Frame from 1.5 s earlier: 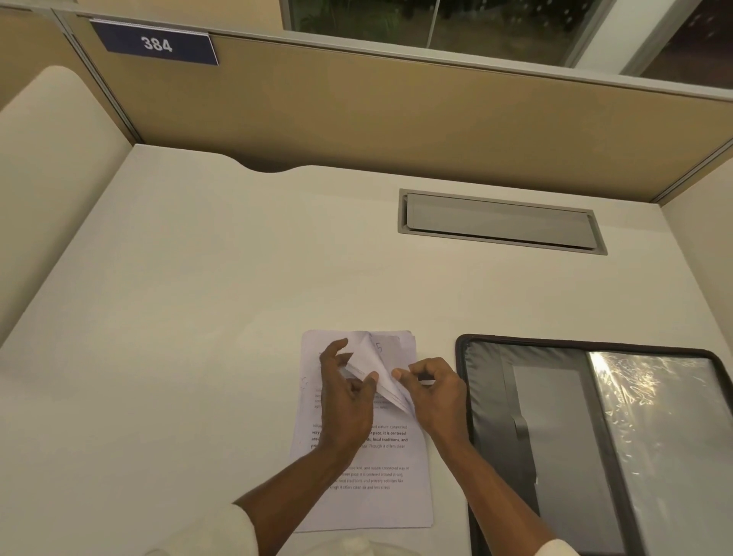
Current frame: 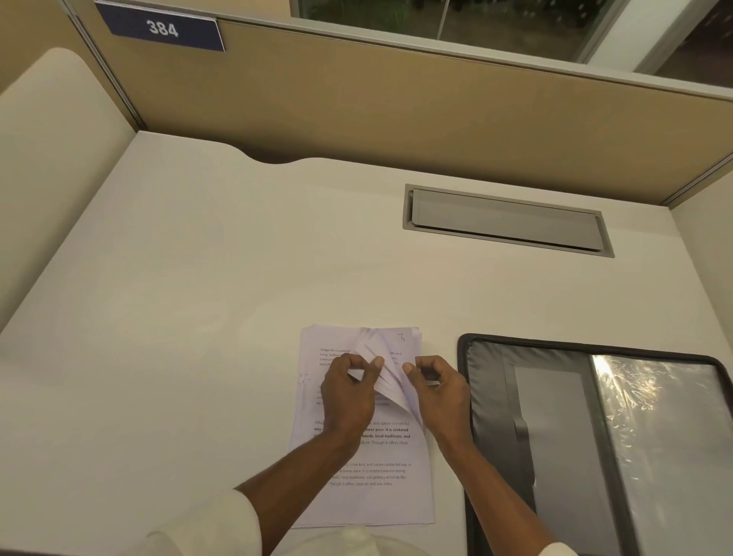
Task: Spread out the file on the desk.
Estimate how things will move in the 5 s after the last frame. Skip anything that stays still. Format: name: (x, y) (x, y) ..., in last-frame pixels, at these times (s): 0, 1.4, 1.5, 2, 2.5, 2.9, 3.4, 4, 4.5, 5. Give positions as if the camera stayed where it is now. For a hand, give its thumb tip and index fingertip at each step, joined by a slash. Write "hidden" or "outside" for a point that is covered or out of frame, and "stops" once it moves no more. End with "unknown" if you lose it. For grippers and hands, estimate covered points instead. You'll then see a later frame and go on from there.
stack of printed pages: (362, 426) (363, 431) (363, 431) (347, 405) hidden hidden hidden hidden hidden hidden
printed sheet numbered 1: hidden (415, 388) (414, 387) (445, 270) hidden hidden hidden hidden (147, 167) (147, 167)
left hand: (376, 355)/(369, 366) (367, 359)/(359, 375) (366, 358)/(358, 375) (375, 364)/(359, 384) unknown
right hand: (408, 365)/(412, 366) (445, 345)/(455, 354) (429, 360)/(443, 357) (474, 240)/(484, 248) unknown

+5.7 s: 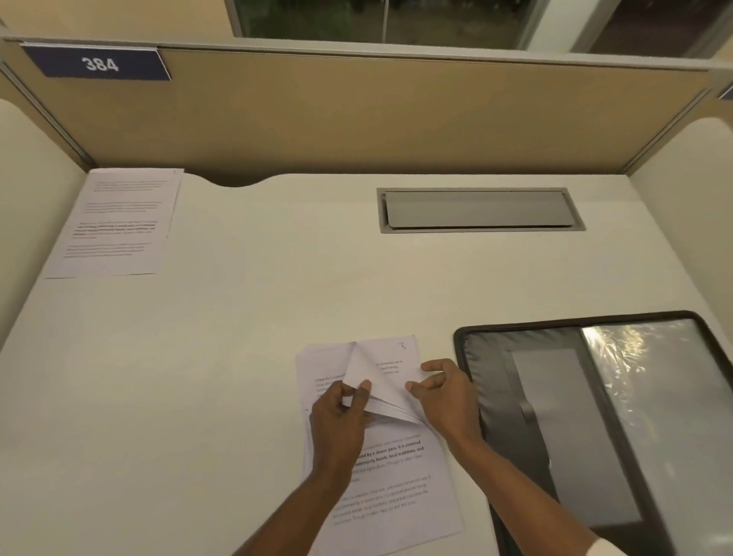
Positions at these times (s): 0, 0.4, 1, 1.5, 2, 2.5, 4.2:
left hand: (366, 382)/(363, 404) (366, 382)/(363, 403) (370, 387)/(373, 398) (370, 381)/(362, 404) (386, 371)/(369, 390) (385, 368)/(368, 386) unknown
right hand: (407, 384)/(421, 371) (407, 383)/(427, 366) (388, 406)/(396, 384) (408, 376)/(407, 381) (388, 386)/(405, 396) (383, 401)/(402, 402) unknown

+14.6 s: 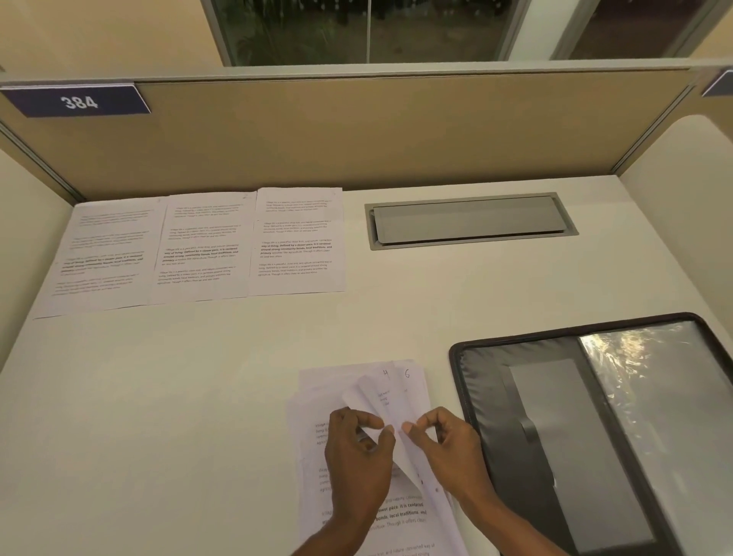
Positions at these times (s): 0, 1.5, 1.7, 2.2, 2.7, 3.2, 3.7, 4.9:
stack of printed pages: (376, 470) hidden (366, 419) (365, 434) (368, 440) (368, 461) (380, 472) (370, 462)
right hand: (407, 424)/(417, 430) (414, 204)/(422, 209) (416, 201)/(429, 210) (418, 289)/(429, 285) (394, 418)/(432, 382) (411, 427)/(428, 416) (431, 413)/(444, 420) (399, 460)/(402, 423)

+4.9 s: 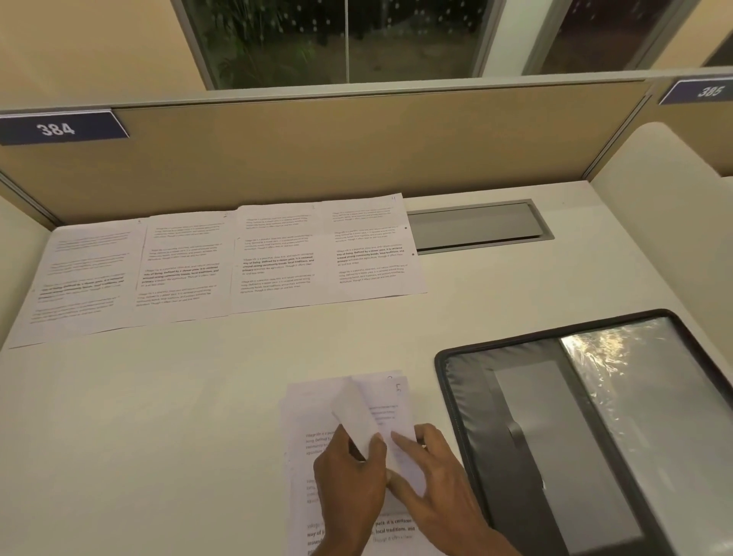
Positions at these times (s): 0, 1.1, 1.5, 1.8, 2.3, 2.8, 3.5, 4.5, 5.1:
stack of printed pages: (357, 476) hidden hidden hidden (351, 441) (356, 466) (360, 473) (359, 470) (348, 461)
printed sheet numbered 5: (399, 447) hidden hidden hidden (454, 237) stops
printed sheet numbered 6: hidden hidden hidden hidden hidden hidden hidden (409, 455) (443, 398)

